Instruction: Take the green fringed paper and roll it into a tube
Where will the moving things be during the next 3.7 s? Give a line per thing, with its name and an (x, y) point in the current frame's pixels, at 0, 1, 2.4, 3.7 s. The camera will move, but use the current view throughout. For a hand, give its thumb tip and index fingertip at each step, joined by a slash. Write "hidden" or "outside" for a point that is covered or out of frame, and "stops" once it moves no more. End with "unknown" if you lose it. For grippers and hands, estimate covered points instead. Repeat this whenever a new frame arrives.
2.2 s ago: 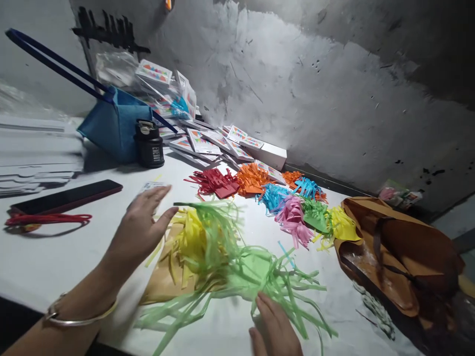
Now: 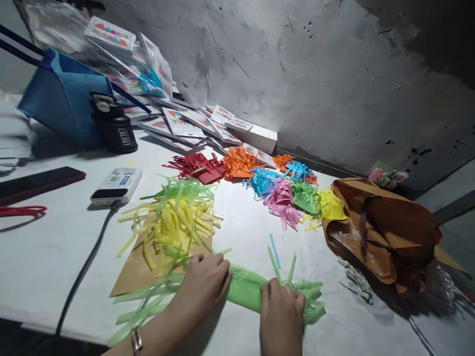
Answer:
green fringed paper: (243, 290) (237, 301) (239, 306) (237, 308)
left hand: (227, 269)/(225, 279) (228, 297)/(229, 310) (219, 293)/(219, 307) (219, 298)/(222, 311)
right hand: (268, 286)/(265, 295) (248, 314)/(238, 308) (262, 310)/(254, 315) (256, 311)/(248, 320)

